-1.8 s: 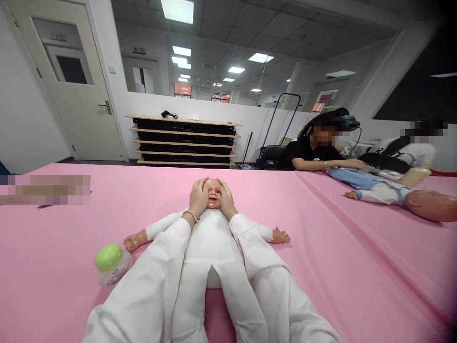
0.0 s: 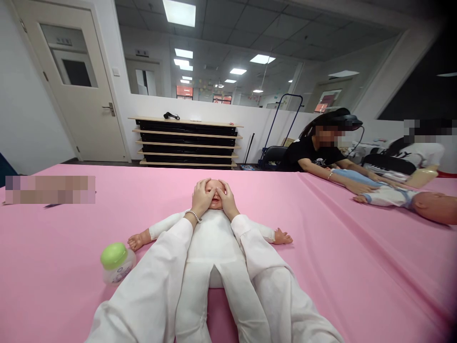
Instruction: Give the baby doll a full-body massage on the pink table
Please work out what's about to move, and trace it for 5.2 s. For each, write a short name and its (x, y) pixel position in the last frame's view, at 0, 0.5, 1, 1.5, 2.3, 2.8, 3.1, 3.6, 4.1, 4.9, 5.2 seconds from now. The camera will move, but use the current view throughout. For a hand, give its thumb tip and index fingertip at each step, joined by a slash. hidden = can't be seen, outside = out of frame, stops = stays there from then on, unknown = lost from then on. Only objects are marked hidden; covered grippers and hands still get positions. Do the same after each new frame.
left hand: (213, 188)/(211, 179) (205, 187)/(210, 179) (203, 188)/(206, 181) (216, 206)/(207, 187) (207, 197)/(206, 187) (212, 202)/(205, 186) (210, 200)/(204, 186) (212, 201)/(204, 186) stops
right hand: (218, 188)/(218, 181) (223, 190)/(218, 181) (223, 188)/(221, 181) (213, 206)/(224, 187) (224, 197)/(223, 188) (216, 202)/(224, 188) (220, 200)/(224, 188) (217, 202)/(224, 188) (216, 203)/(224, 188) (217, 202)/(223, 188) (219, 200)/(223, 188)

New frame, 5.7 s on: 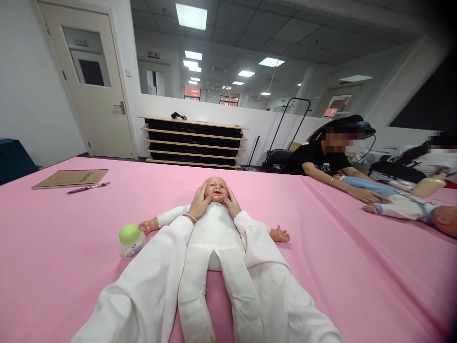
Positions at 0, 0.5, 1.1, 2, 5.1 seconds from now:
left hand: (213, 194)/(208, 182) (213, 195)/(207, 182) (215, 197)/(208, 183) (216, 196)/(208, 183) (137, 250)/(141, 233)

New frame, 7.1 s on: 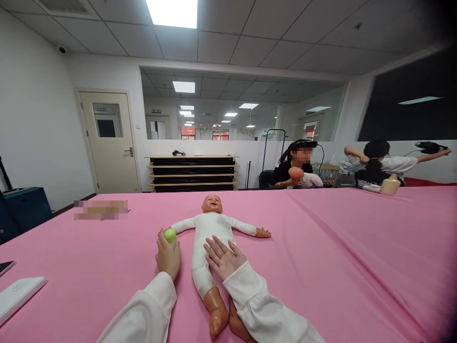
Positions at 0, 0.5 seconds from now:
left hand: (176, 240)/(161, 229) (178, 242)/(170, 227)

